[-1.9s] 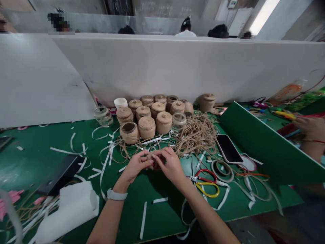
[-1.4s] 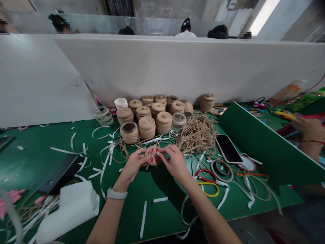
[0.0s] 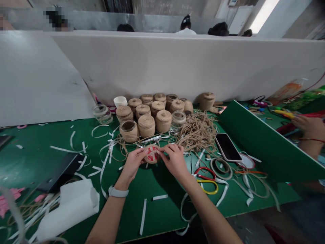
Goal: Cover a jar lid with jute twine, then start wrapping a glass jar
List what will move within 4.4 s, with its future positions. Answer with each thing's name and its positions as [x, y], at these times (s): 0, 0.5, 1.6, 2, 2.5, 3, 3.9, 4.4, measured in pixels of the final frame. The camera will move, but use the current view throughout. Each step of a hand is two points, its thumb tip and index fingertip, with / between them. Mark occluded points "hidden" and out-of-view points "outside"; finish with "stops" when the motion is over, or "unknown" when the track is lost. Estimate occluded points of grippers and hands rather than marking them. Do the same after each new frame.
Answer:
twine-covered jar lid with red print: [152, 154] [153, 155] [154, 155] [154, 155] [154, 158] [156, 155] [158, 156] [159, 157]
left hand: [151, 150]/[152, 149] [152, 151]/[152, 150] [153, 151]/[152, 151] [154, 152]/[153, 151] [154, 152]/[152, 153] [155, 151]/[157, 149] [158, 153]/[158, 151] [158, 155]/[158, 154]

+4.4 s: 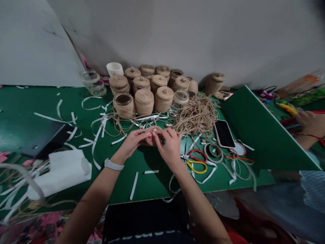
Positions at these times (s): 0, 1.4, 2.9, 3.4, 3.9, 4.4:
left hand: [152, 133]/[153, 134] [151, 131]/[151, 131] [151, 132]/[151, 127] [153, 134]/[151, 131] [153, 133]/[152, 132] [153, 134]/[153, 137]

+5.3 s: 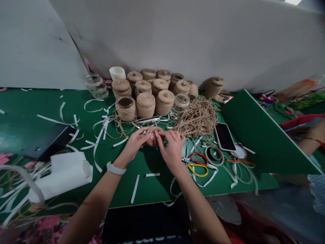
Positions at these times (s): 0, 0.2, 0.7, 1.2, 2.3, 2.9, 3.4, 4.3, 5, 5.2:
twine-covered jar lid with red print: [154, 137] [154, 139] [151, 136] [154, 137] [133, 150] [153, 140] [155, 136] [155, 130] stops
left hand: [153, 134]/[153, 130] [153, 134]/[153, 135] [150, 132]/[150, 132] [152, 134]/[152, 134] [131, 145]/[131, 147] [154, 135]/[152, 136] [153, 131]/[154, 133] [154, 125]/[155, 126] [156, 128]/[153, 128] [156, 129]/[153, 129]
right hand: [158, 135]/[157, 135] [157, 136]/[156, 136] [158, 136]/[158, 136] [157, 136]/[157, 135] [203, 91]/[202, 91] [165, 138]/[158, 126] [162, 132]/[160, 133] [159, 127]/[158, 129] stops

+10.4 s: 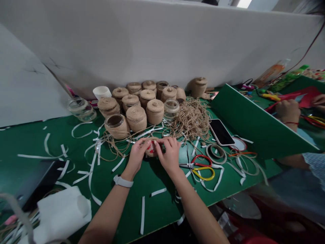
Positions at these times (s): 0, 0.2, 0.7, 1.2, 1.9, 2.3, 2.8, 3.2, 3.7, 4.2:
twine-covered jar lid with red print: [152, 147] [148, 141] [152, 143] [152, 143] [151, 143] [154, 148] [153, 145] [154, 147] [152, 147] [151, 146]

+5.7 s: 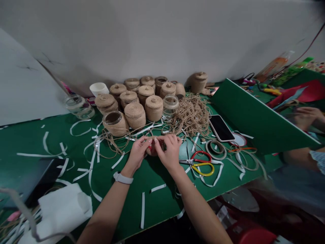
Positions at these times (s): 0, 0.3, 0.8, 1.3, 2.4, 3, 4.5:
twine-covered jar lid with red print: [153, 146] [152, 143] [152, 144] [153, 143] [150, 141] [152, 140] [150, 139]
left hand: [153, 140]/[152, 141] [152, 138]/[151, 138] [152, 139]/[150, 138] [151, 139]/[149, 138] [148, 136]/[150, 139] [151, 137]/[150, 138] [148, 137]/[147, 133]

